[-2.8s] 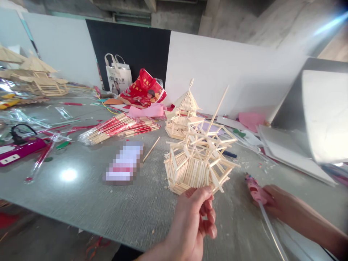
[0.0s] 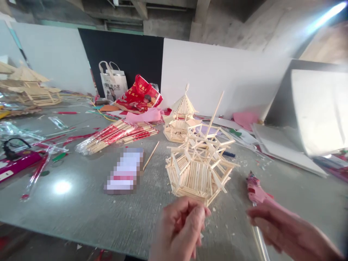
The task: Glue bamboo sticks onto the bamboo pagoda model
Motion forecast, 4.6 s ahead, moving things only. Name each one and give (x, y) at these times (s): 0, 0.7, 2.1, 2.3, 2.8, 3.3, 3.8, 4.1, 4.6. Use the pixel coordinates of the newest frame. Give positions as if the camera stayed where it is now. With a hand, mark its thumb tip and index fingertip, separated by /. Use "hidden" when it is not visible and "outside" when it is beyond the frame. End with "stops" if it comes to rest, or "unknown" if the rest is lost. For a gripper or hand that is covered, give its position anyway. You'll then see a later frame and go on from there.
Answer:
left hand: (203, 206)/(210, 214) (207, 191)/(212, 173) (206, 190)/(214, 174) (204, 188)/(214, 173) (202, 189)/(214, 174) (203, 192)/(216, 180) (182, 195)/(201, 177) (194, 204)/(205, 186) (208, 204)/(216, 185)
right hand: (257, 216)/(249, 212) (213, 197)/(204, 205) (213, 195)/(204, 201) (212, 198)/(203, 203) (210, 202)/(206, 210) (211, 205)/(205, 207) (222, 226)/(213, 211) (217, 212)/(214, 219) (215, 201)/(210, 209)

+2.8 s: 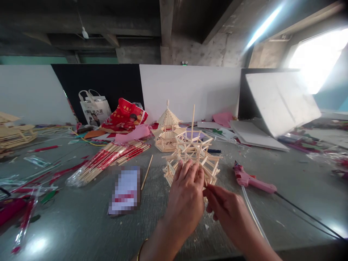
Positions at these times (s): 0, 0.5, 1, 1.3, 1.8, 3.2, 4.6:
left hand: (197, 183)/(204, 169) (198, 185)/(206, 173) (182, 189)/(192, 171) (193, 196)/(198, 179) (204, 194)/(207, 177) (197, 188)/(204, 171) (204, 185)/(206, 169)
right hand: (205, 192)/(205, 201) (206, 193)/(204, 199) (217, 206)/(210, 199) (212, 197)/(212, 206) (209, 190)/(208, 199) (211, 192)/(208, 199) (209, 196)/(205, 199)

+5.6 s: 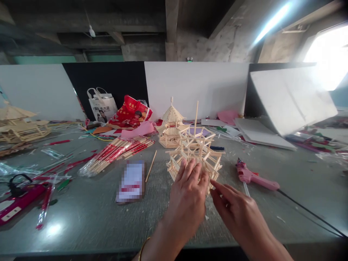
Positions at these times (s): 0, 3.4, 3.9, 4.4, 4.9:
short bamboo stick: hidden hidden hidden (234, 151) (215, 208)

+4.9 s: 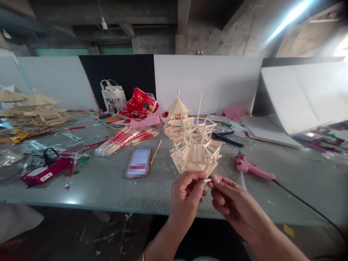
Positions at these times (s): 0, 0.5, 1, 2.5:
short bamboo stick: (208, 181) (204, 178) (204, 179) (211, 159)
left hand: (207, 180)/(208, 176) (206, 180)/(209, 184) (206, 181)/(209, 188) (209, 162)/(211, 166)
right hand: (213, 177)/(210, 182) (212, 184)/(207, 190) (214, 187)/(211, 192) (222, 183)/(219, 182)

